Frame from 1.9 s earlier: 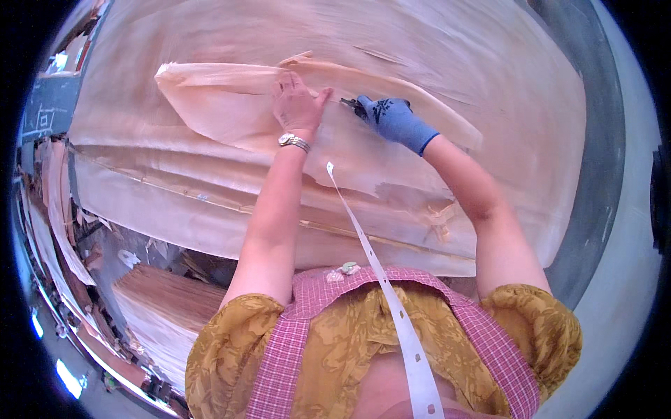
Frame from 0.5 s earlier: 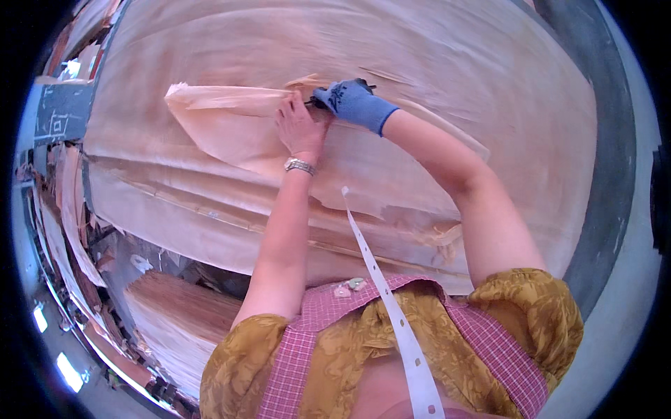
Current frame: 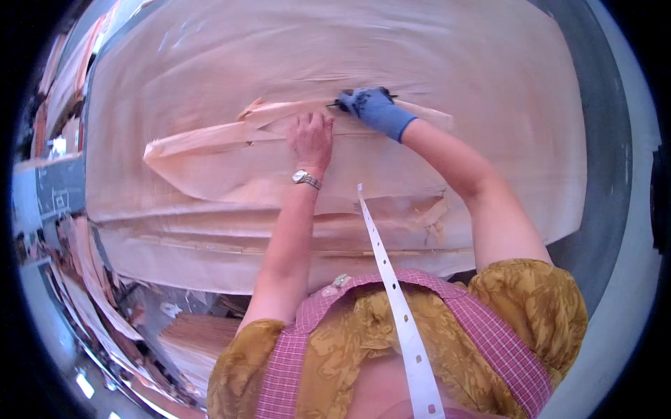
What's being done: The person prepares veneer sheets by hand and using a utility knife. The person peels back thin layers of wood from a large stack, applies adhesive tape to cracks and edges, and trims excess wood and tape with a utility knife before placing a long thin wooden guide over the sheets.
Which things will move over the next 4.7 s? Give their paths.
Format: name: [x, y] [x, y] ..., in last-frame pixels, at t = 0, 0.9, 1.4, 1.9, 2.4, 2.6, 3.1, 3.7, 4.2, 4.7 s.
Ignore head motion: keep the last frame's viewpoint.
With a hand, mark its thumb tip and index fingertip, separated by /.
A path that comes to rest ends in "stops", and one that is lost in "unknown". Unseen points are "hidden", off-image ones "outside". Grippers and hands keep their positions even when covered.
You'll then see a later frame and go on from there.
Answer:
utility knife: [344, 103] [454, 129] [418, 103] [370, 101] [371, 95] [368, 94] [354, 87] [410, 336] [335, 110] [332, 114]
white perforated tape strip: [395, 293] [395, 293] [395, 293] [395, 293] [395, 293] [395, 293] [395, 293] [417, 328] [356, 158] [360, 163]
long torn veneer piece: [246, 162] [246, 162] [267, 148] [236, 145] [235, 144] [238, 147] [235, 146] [231, 157] stops
left hand: [323, 126]/[307, 117] [330, 124]/[319, 119] [330, 123]/[319, 119] [286, 129]/[292, 112] [291, 126]/[278, 120] [313, 133]/[307, 127] [317, 133]/[310, 123] [316, 134]/[308, 124] [314, 133]/[309, 123] [318, 134]/[318, 119]
right hand: [350, 105]/[349, 102] [450, 134]/[454, 126] [408, 112]/[407, 110] [362, 112]/[366, 114] [363, 106]/[369, 109] [362, 104]/[366, 105] [355, 89]/[358, 80] [373, 347]/[335, 334] [317, 126]/[316, 128] [315, 132]/[313, 133]

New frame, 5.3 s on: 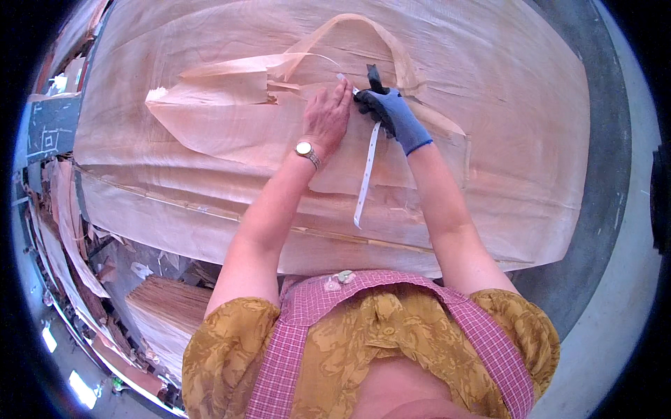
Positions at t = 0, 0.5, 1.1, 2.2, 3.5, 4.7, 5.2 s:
utility knife: [375, 84] [427, 88] [442, 145] [430, 126] [310, 130] [326, 92] [277, 125]
white perforated tape strip: [372, 147] [397, 102] [404, 166] [398, 158] [292, 241] stops
left hand: [345, 106]/[348, 83] [343, 104]/[347, 83] [387, 106]/[396, 89] [399, 136]/[416, 124] [284, 135]/[255, 114] [274, 131]/[247, 111] [261, 129]/[248, 110]
right hand: [359, 92]/[360, 101] [415, 106]/[414, 110] [425, 144]/[416, 144] [418, 132]/[419, 136] [314, 142]/[320, 136] [328, 98]/[330, 92] [286, 133]/[287, 126]

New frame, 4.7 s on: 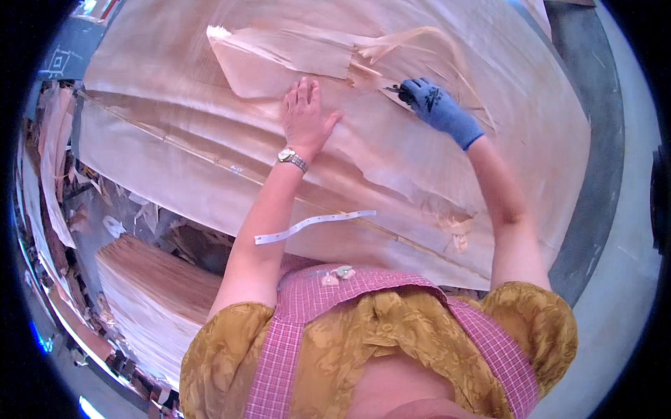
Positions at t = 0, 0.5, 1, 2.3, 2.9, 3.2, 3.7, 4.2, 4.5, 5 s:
utility knife: [401, 92] [336, 106] [359, 138] [493, 205] [474, 167] [476, 165] [481, 166] [478, 162] [494, 162] [472, 174]
left hand: [336, 111]/[316, 82] [323, 105]/[317, 81] [346, 119]/[348, 97] [411, 152]/[402, 120] [456, 174]/[469, 156] [467, 177]/[475, 156] stops
right hand: [402, 99]/[403, 94] [343, 117]/[345, 111] [369, 152]/[372, 145] [494, 206]/[495, 202] [475, 175]/[479, 172] [479, 174]/[480, 169] [484, 174]/[485, 168] [486, 166]/[485, 160] [500, 166]/[499, 162] [473, 182]/[476, 180]

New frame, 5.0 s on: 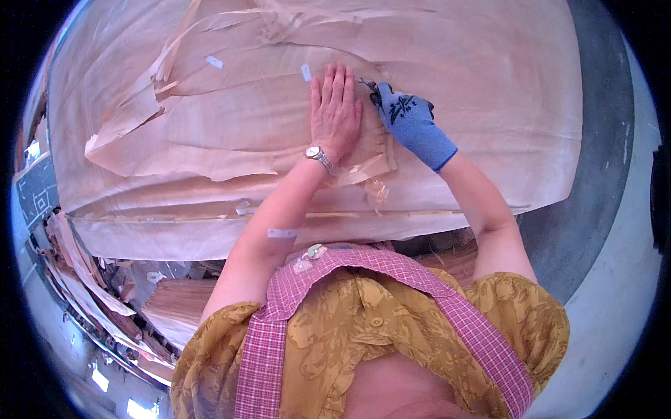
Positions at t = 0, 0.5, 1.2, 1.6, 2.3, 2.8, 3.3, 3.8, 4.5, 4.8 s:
utility knife: [372, 90] [379, 105] [393, 135] [388, 86] [317, 201] [308, 219] [370, 232] [503, 196] [383, 41] [388, 51]
white perforated tape strip: [280, 233] [280, 233] [280, 233] [280, 233] [280, 233] [269, 225] [305, 247] [404, 220] [409, 101] [419, 117]
small veneer offcut: hidden hidden hidden [383, 76] [489, 79] stops
left hand: [358, 101]/[351, 68] [359, 100]/[358, 71] [356, 99]/[368, 72] [359, 99]/[353, 65] [357, 90]/[351, 52] [358, 87]/[352, 46] [361, 92]/[355, 43] [361, 95]/[351, 47] [361, 94]/[357, 48] [358, 91]/[372, 55]
right hand: [377, 100]/[386, 93] [387, 112]/[393, 106] [398, 146]/[404, 137] [393, 107]/[398, 88] [296, 224]/[298, 183] [283, 237]/[275, 210] [333, 251]/[332, 246] [472, 197]/[477, 156] [369, 57]/[387, 51] [382, 62]/[403, 59]

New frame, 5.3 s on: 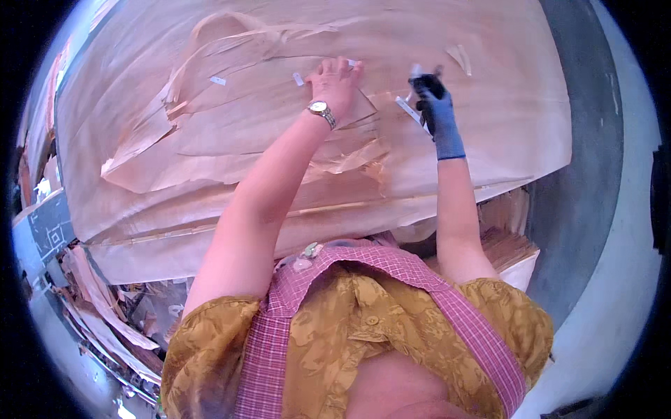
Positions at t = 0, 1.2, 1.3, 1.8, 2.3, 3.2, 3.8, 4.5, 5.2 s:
utility knife: [434, 80] [485, 129] [510, 142] [535, 139] [400, 98] [429, 99] [302, 112] [204, 130] [234, 116]
white perforated tape strip: [411, 109] [451, 109] [473, 128] [479, 160] [401, 146] [430, 119] [286, 128] [200, 152] [230, 143]
long torn veneer piece: [166, 140] [166, 140] [166, 140] [166, 140] [166, 140] [166, 140] [166, 140] [152, 147] [145, 144]
left hand: [347, 91]/[361, 63] [400, 131]/[393, 90] unknown
right hand: [417, 82]/[411, 80] [492, 116]/[487, 104] [518, 131]/[515, 118] [513, 131]/[513, 120] [389, 107]/[392, 106] [429, 108]/[436, 106] [293, 124]/[287, 119] [194, 140]/[198, 140] [223, 123]/[224, 124]

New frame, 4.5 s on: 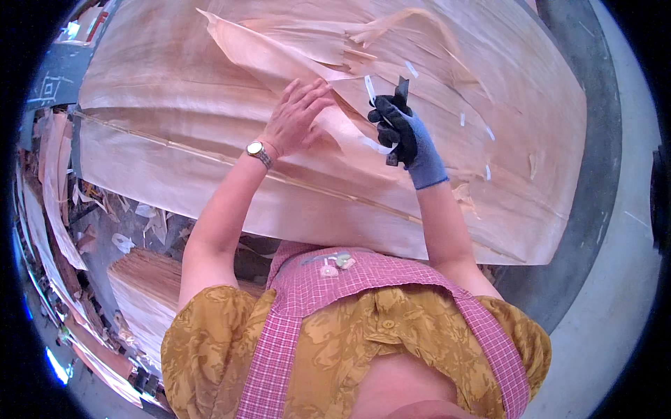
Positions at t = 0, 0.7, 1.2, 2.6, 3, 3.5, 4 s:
utility knife: [401, 103] [396, 105] [404, 100] [381, 132] [465, 125] [490, 164] [439, 172]
white perforated tape strip: [374, 115] [372, 122] [381, 120] [364, 139] [438, 146] [454, 166] [419, 178]
long torn veneer piece: [288, 63] [271, 54] [196, 95] stops
ragged veneer scrap: [461, 197] [461, 197] [461, 197] [461, 197] [461, 197] [383, 213] [366, 221]
left hand: [317, 117]/[326, 104] [258, 75]/[262, 74] [307, 123]/[320, 101] [351, 144]/[362, 122] [369, 146]/[371, 121] [388, 198]/[377, 199] [403, 173]/[427, 159]
right hand: [385, 102]/[376, 103] [381, 102]/[375, 102] [391, 101]/[381, 99] [371, 136]/[369, 140] [444, 116]/[435, 116] [484, 148]/[478, 141] [426, 168]/[420, 170]

